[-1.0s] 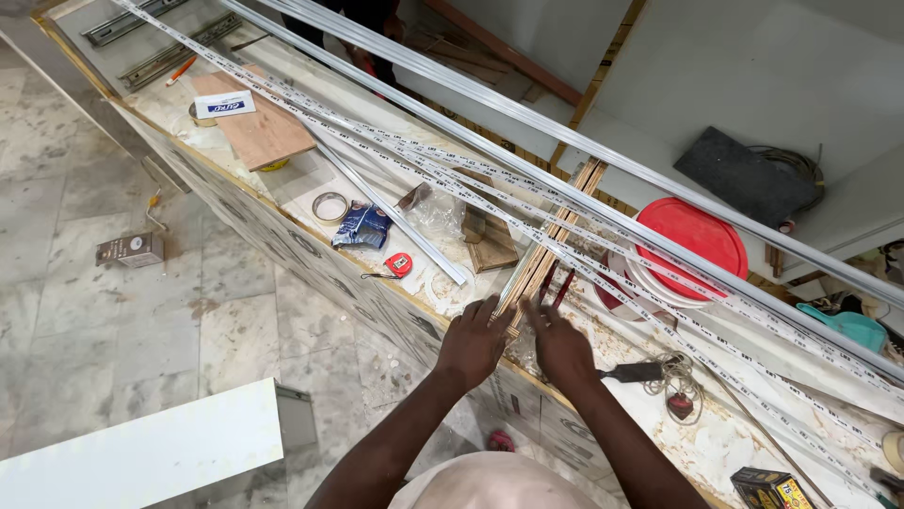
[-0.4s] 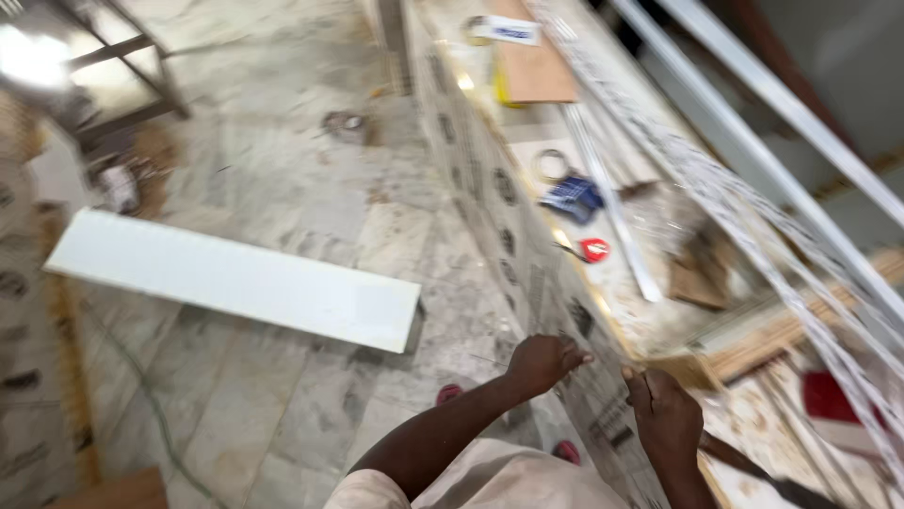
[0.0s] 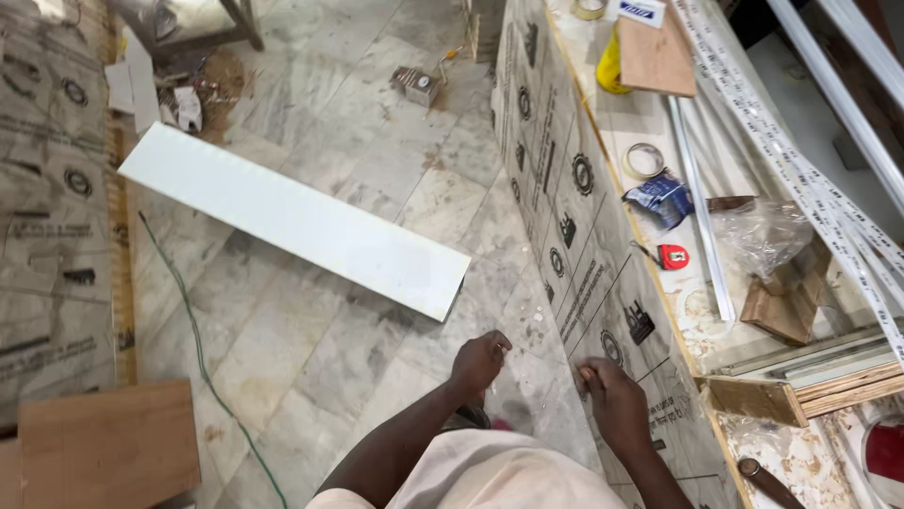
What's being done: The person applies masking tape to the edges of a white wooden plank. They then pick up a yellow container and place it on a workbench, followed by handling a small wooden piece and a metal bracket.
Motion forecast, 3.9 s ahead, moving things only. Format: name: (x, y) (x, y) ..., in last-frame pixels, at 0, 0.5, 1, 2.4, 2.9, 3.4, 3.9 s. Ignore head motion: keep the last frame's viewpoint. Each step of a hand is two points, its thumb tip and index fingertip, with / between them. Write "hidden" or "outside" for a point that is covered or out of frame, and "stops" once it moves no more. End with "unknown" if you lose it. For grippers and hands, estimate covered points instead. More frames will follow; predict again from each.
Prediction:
left hand: (503, 350)/(508, 349) (470, 347)/(469, 355) (384, 300)/(384, 306) (356, 226)/(368, 208) stops
right hand: (585, 371)/(584, 368) (525, 369)/(526, 382) (455, 297)/(457, 301) (427, 219)/(453, 214) (424, 215)/(451, 207) (369, 192)/(396, 180) (417, 230)/(448, 225)

